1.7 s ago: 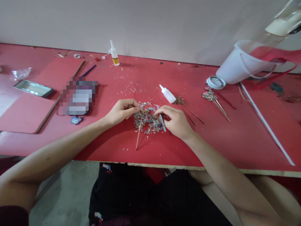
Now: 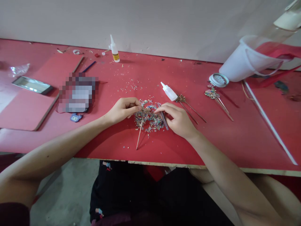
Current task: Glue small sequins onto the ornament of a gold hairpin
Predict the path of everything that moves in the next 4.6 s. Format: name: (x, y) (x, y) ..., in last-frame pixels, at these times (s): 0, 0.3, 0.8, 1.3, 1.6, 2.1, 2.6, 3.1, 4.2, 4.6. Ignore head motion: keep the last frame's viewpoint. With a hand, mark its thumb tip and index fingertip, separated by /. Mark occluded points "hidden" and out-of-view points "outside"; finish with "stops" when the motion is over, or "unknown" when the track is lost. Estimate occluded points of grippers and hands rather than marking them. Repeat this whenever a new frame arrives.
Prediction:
metal tweezers: (164, 119) (163, 119) (164, 119) (164, 119) (163, 119) (163, 118) (160, 113) (162, 110) (163, 113) (165, 114)
right hand: (165, 115)/(155, 114) (165, 115)/(155, 114) (164, 115)/(155, 114) (164, 116)/(154, 114) (165, 115)/(154, 114) (162, 115)/(153, 111) (164, 112)/(153, 111) (163, 111)/(158, 111) (158, 114)/(154, 112) (158, 114)/(157, 113)

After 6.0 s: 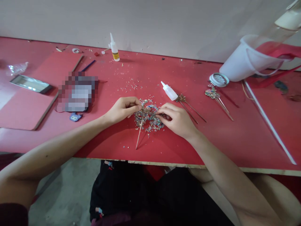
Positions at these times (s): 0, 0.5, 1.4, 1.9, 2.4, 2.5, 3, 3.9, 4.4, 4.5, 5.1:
metal tweezers: (164, 115) (165, 113) (163, 114) (164, 113) (158, 120) (162, 117) (161, 117) (158, 120) (156, 122) (159, 119) (162, 120)
right hand: (159, 116)/(156, 115) (158, 114)/(157, 113) (158, 114)/(157, 113) (159, 113)/(157, 113) (154, 119)/(151, 118) (156, 117)/(153, 115) (155, 117)/(152, 117) (151, 122)/(147, 122) (152, 122)/(149, 122) (153, 120)/(151, 119) (157, 121)/(154, 120)

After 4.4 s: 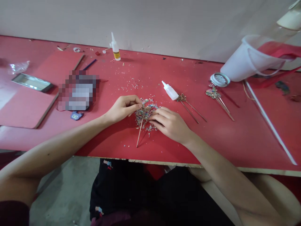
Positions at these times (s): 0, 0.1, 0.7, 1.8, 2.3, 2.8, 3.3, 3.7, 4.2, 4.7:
metal tweezers: (157, 121) (159, 118) (162, 120) stops
left hand: (142, 106)/(141, 109) (142, 106)/(141, 110) (142, 107)/(140, 110) (142, 106)/(140, 110) (142, 106)/(140, 110) (142, 107)/(140, 110) (142, 108)/(141, 111) (144, 115)/(144, 117) (142, 108)/(142, 111) (142, 108)/(141, 112)
right hand: (152, 121)/(150, 121) (154, 119)/(152, 119) (158, 120)/(154, 119) (159, 123)/(156, 122) (159, 125)/(157, 125) (158, 124)/(156, 124) (159, 125)/(156, 125) (158, 123)/(156, 122) (158, 124)/(156, 123) (158, 124)/(156, 124)

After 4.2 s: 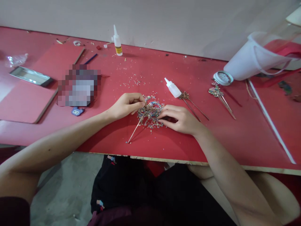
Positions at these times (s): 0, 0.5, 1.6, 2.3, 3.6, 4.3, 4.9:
gold hairpin with ornate head: (141, 119) (141, 119) (141, 119) (141, 114) (148, 102) (145, 104) (146, 105)
metal tweezers: (166, 118) (167, 118) (168, 118) (168, 117) (164, 105) hidden hidden
left hand: (145, 104)/(144, 108) (145, 105)/(144, 108) (146, 104)/(144, 107) (143, 98)/(141, 102) (145, 88)/(143, 90) stops
right hand: (161, 121)/(158, 121) (161, 121)/(158, 122) (163, 121)/(161, 121) (161, 120)/(158, 119) (160, 108)/(156, 106) (162, 130)/(158, 130) (161, 130)/(157, 131)

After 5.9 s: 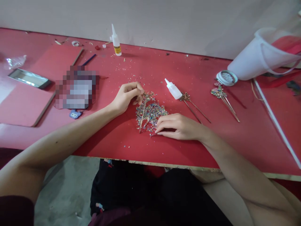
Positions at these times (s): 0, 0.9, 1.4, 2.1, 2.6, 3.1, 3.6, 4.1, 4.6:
right hand: (161, 134)/(156, 136) (160, 134)/(156, 135) (160, 133)/(156, 134) (160, 129)/(156, 129) (159, 128)/(156, 128) (160, 123)/(158, 123) (162, 119)/(158, 118) (161, 118)/(158, 117) (156, 121)/(153, 121)

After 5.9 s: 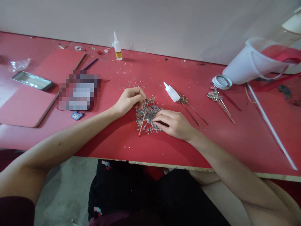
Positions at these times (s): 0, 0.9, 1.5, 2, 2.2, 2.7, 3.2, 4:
metal tweezers: (161, 122) (160, 121) (160, 122) (160, 122) (160, 121) (167, 112) stops
left hand: (146, 97)/(144, 101) (146, 97)/(144, 100) (146, 98)/(144, 101) (146, 98)/(144, 101) (146, 98)/(144, 101) (146, 102)/(146, 104) (148, 105)/(148, 108) (149, 105)/(148, 108)
right hand: (156, 123)/(153, 123) (156, 122)/(153, 122) (155, 122)/(151, 122) (155, 122)/(152, 122) (155, 123)/(151, 122) (162, 114)/(159, 113) (163, 111)/(159, 110) (162, 112)/(159, 109)

